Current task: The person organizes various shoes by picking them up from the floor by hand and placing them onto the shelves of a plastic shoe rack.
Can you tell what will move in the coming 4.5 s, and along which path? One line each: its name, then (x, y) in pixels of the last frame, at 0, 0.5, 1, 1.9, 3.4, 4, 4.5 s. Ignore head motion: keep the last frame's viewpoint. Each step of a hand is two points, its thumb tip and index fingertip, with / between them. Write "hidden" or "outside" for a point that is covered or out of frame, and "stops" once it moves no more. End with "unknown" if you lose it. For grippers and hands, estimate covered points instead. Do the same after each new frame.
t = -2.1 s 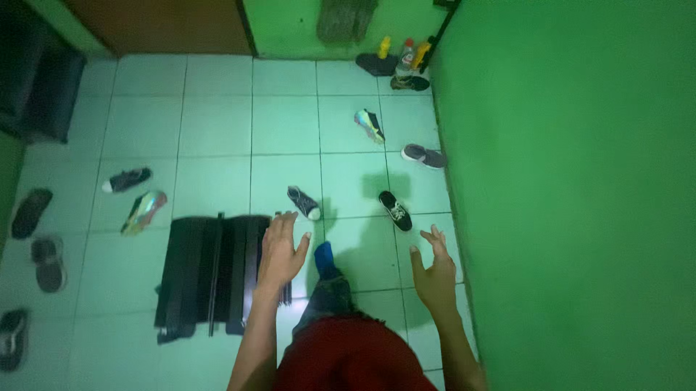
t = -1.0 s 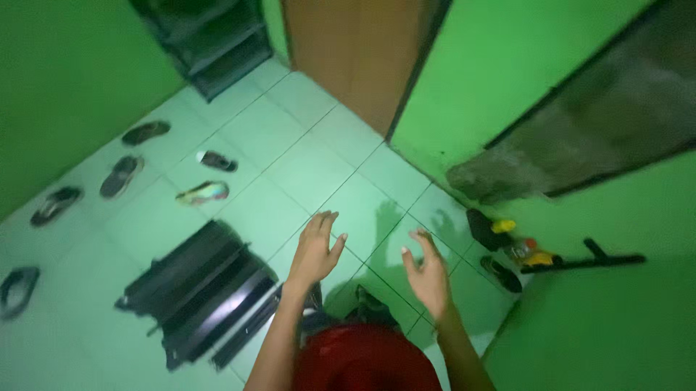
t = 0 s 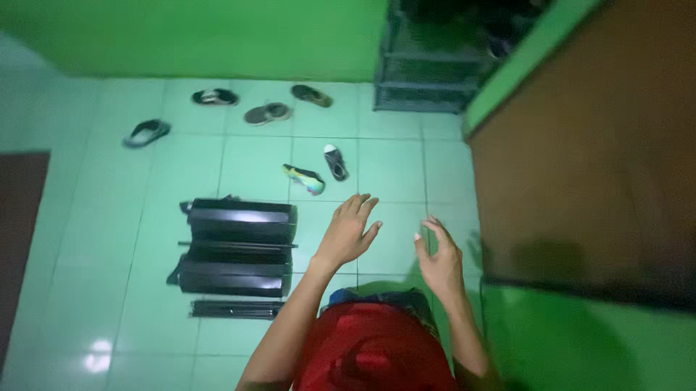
black sneaker with white laces and side stripe: (215, 98) (215, 98) (215, 98) (215, 98) (186, 24) outside outside
left hand: (378, 224)/(374, 201) (363, 107)/(348, 95) (302, 56)/(288, 46) (212, 6)/(201, 7) (210, 20)/(200, 41) (222, 4)/(210, 10) outside
right hand: (418, 238)/(424, 223) (398, 94)/(397, 85) (325, 30)/(324, 22) outside (219, 21)/(218, 23) outside outside

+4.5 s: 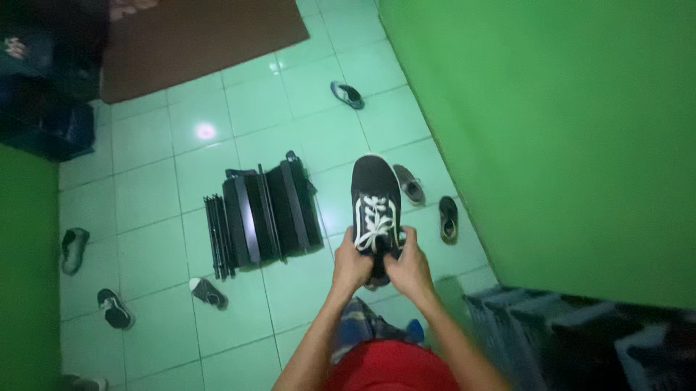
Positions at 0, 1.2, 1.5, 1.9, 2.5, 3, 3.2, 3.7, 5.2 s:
black sneaker with white laces and side stripe: (375, 217) (369, 200) (367, 200) (364, 196) (367, 191) (375, 186) (373, 186) (364, 191) (463, 325)
left hand: (371, 247)/(362, 229) (374, 238)/(378, 212) (372, 236)/(372, 214) (380, 241)/(377, 222) (382, 240)/(381, 221) (389, 243)/(386, 223) (387, 240)/(384, 220) (383, 244)/(379, 222) (456, 373)/(476, 356)
right hand: (387, 254)/(402, 229) (404, 236)/(409, 225) (407, 256)/(400, 246) (397, 256)/(405, 248) (397, 256)/(403, 242) (392, 255)/(396, 231) (388, 252)/(389, 228) (376, 260)/(386, 218) (463, 387)/(480, 374)

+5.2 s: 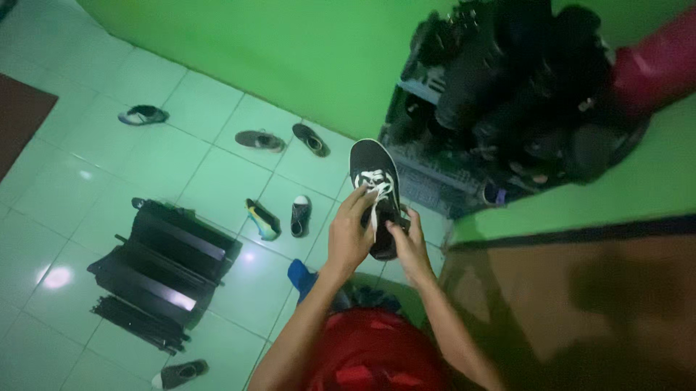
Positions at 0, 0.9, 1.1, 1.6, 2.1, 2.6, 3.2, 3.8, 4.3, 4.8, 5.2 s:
black sneaker with white laces and side stripe: (376, 192) (413, 206) (410, 211) (428, 220) (465, 219) (472, 203) (486, 180) (492, 170) (489, 171) stops
left hand: (372, 216)/(372, 194) (407, 216)/(402, 196) (399, 217)/(400, 196) (410, 227)/(415, 207) (460, 230)/(461, 210) (468, 205)/(469, 192) (480, 195)/(478, 179) (489, 191)/(487, 172) (485, 190)/(483, 173) (457, 204)/(450, 182) (400, 203)/(387, 186)
right hand: (390, 222)/(397, 206) (427, 226)/(426, 219) (418, 229)/(423, 224) (427, 242)/(436, 235) (460, 263)/(483, 235) (459, 226)/(485, 212) (477, 198)/(497, 190) (486, 192)/(504, 185) (482, 197)/(500, 190) (460, 204)/(478, 200) (414, 203)/(422, 197)

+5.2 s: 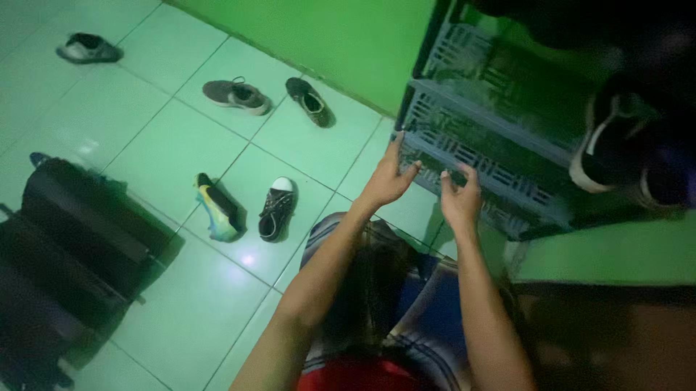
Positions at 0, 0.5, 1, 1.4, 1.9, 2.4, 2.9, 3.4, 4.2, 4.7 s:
left hand: (419, 163)/(398, 132) (314, 127)/(295, 98) (96, 76)/(73, 63) outside unknown
right hand: (446, 173)/(463, 165) (340, 145)/(351, 132) (157, 96)/(177, 86) outside unknown

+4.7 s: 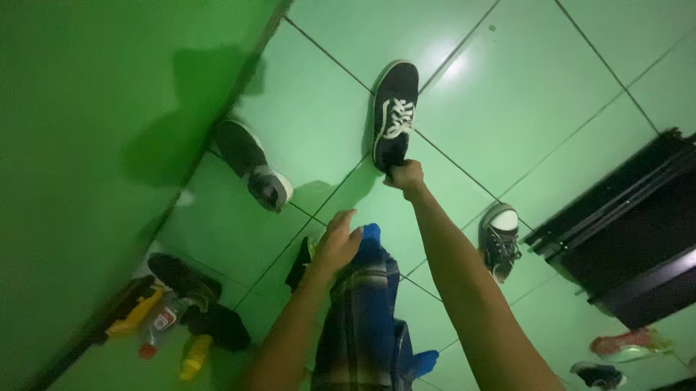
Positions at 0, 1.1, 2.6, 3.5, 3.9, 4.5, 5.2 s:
black sneaker with white laces and side stripe: (395, 117) outside outside outside outside outside outside
left hand: (360, 228)/(350, 209) outside outside outside outside outside outside
right hand: (389, 171)/(392, 172) outside outside outside outside outside outside

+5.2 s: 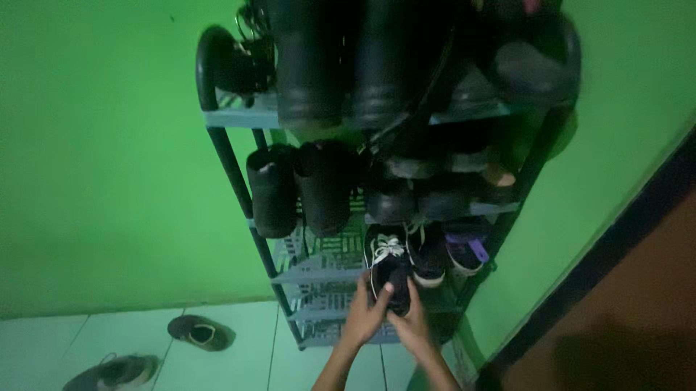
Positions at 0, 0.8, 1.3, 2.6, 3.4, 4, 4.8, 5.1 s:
black sneaker with white laces and side stripe: (426, 254) (427, 263) (426, 261) (365, 311) stops
black sneaker with white laces and side stripe: (388, 264) (385, 266) (386, 266) (310, 307) stops
left hand: (391, 286)/(372, 267) (398, 299)/(372, 259) (400, 292)/(377, 261) (349, 330)/(324, 305) outside unknown
right hand: (381, 301)/(406, 271) (417, 289)/(452, 269) (420, 287)/(448, 264) (353, 344)/(371, 330) outside unknown

